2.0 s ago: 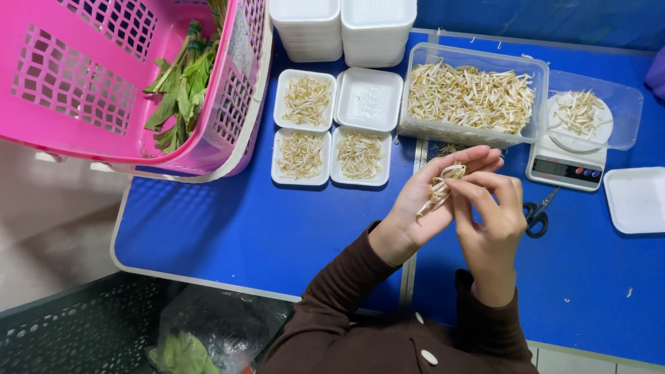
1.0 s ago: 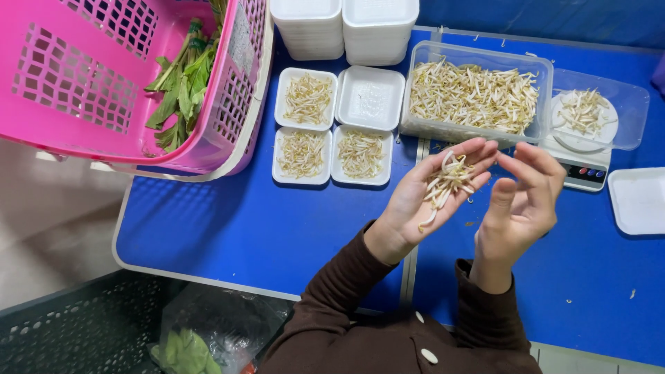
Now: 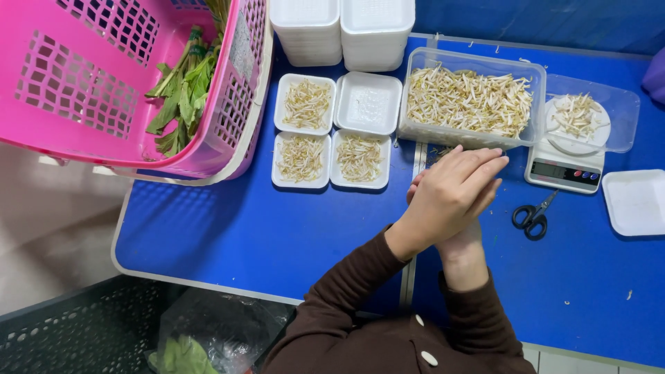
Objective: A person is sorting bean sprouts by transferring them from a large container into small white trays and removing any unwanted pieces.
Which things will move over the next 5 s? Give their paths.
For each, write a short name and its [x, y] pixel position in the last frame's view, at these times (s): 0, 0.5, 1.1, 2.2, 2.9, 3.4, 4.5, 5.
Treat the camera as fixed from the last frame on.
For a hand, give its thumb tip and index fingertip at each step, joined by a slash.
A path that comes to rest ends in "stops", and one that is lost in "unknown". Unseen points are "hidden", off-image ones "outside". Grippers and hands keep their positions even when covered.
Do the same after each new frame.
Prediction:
left hand: [501, 179]/[507, 160] [490, 182]/[504, 165] [449, 165]/[461, 152] [513, 305]/[503, 300] [525, 330]/[519, 331] [520, 315]/[519, 319] [525, 330]/[526, 328] [508, 311]/[504, 314]
right hand: [479, 160]/[470, 157] [484, 151]/[487, 151] outside/[653, 83] [521, 61]/[509, 62] [500, 71]/[491, 74] [468, 100]/[477, 90] [466, 98]/[473, 99] [464, 101]/[471, 101]

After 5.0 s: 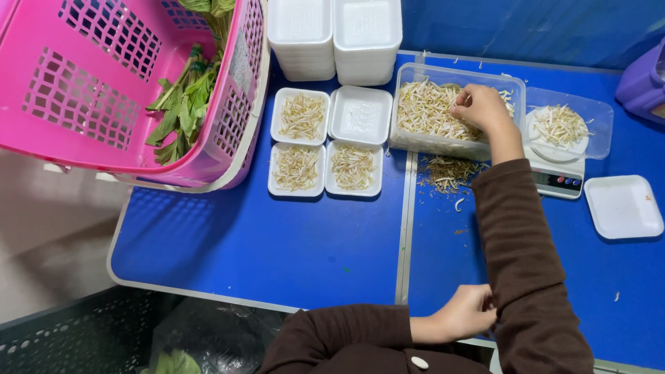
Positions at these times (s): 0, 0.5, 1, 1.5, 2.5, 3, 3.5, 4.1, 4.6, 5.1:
left hand: [500, 309]/[496, 312] [502, 310]/[489, 308] [524, 359]/[526, 354] [496, 291]/[480, 300] [521, 331]/[510, 336] [512, 332]/[511, 338] [502, 311]/[498, 315] [512, 319]/[510, 323] [518, 337]/[506, 343] [433, 131]/[443, 136]
right hand: [451, 110]/[457, 109] [452, 109]/[459, 109] [451, 107]/[458, 107] [443, 113]/[457, 102] [443, 115]/[457, 92] [443, 117]/[456, 93] [440, 117]/[456, 93] [443, 114]/[458, 94] [438, 128]/[446, 84] [440, 123]/[442, 109]

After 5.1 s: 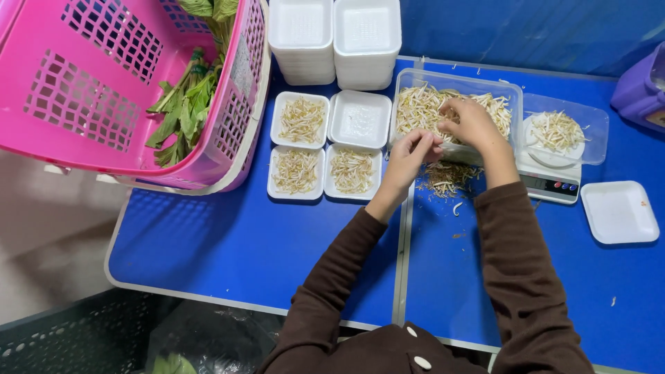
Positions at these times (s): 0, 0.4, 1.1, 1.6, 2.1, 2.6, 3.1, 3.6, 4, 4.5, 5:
handful of bean sprouts: [445, 127] [449, 123] [447, 113] [437, 119] [439, 119] [441, 119] [446, 120] [451, 140] [444, 157] [445, 156] [438, 151]
left hand: [432, 134]/[442, 140] [427, 107]/[437, 104] [431, 94]/[451, 89] [435, 101]/[455, 92] [435, 101]/[455, 92] [437, 99]/[457, 90] [443, 101]/[456, 93] [447, 122]/[459, 113] [439, 143]/[449, 133] [440, 145]/[443, 132] [429, 138]/[444, 127]
right hand: [439, 127]/[441, 113] [451, 120]/[450, 117] [454, 97]/[455, 91] [445, 112]/[443, 96] [450, 112]/[453, 101] [475, 109]/[480, 96] [474, 115]/[474, 107] [461, 202]/[457, 197] [464, 205]/[460, 204] [460, 218]/[456, 217] [448, 224]/[443, 222]

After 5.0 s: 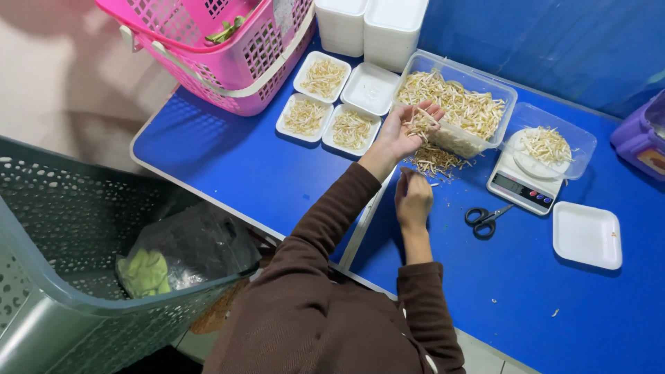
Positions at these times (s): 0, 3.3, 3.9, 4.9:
handful of bean sprouts: [420, 123] [412, 109] [418, 120] [425, 125]
left hand: [414, 108]/[430, 102] [404, 76]/[412, 74] [415, 84]/[422, 81] [421, 85]/[426, 87]
right hand: [404, 174]/[400, 171] [463, 74]/[479, 66] [427, 79]/[423, 67] [435, 82]/[432, 78]

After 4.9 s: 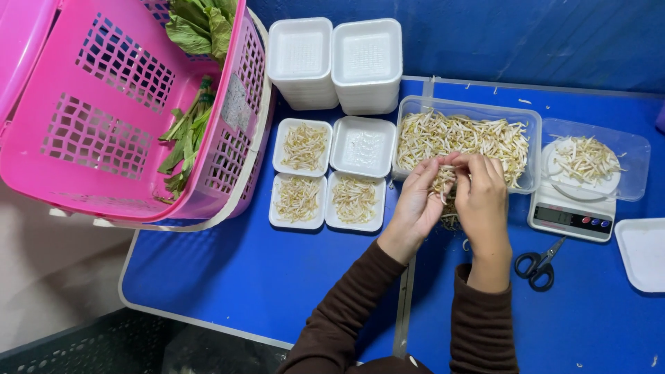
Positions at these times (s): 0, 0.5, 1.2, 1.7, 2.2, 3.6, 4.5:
handful of bean sprouts: [444, 181] [447, 184] [437, 175] [444, 173] hidden [571, 160] hidden
left hand: [436, 160]/[442, 159] [436, 163]/[440, 162] [404, 156]/[436, 151] [426, 162]/[443, 142] [466, 183]/[473, 157] [548, 366]/[535, 353] outside
right hand: [460, 169]/[456, 168] [458, 170]/[460, 165] [475, 161]/[472, 161] [457, 156]/[447, 145] [467, 160]/[452, 156] [664, 96]/[646, 89] [512, 143]/[511, 140]

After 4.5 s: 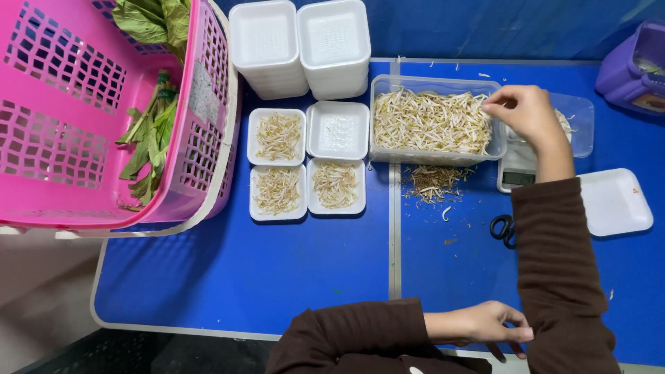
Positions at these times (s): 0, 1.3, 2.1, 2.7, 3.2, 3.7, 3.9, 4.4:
left hand: [532, 332]/[531, 341] [538, 333]/[536, 330] [524, 321]/[507, 323] [526, 342]/[516, 343] [526, 329]/[516, 318] [516, 324]/[503, 324] [508, 322]/[503, 317] [507, 305]/[500, 300]
right hand: [484, 110]/[482, 108] [570, 92]/[572, 90] [529, 85]/[529, 84] [538, 83]/[536, 82] [565, 90]/[561, 89] [558, 91]/[553, 92] [557, 91]/[552, 92] [549, 87]/[545, 87]

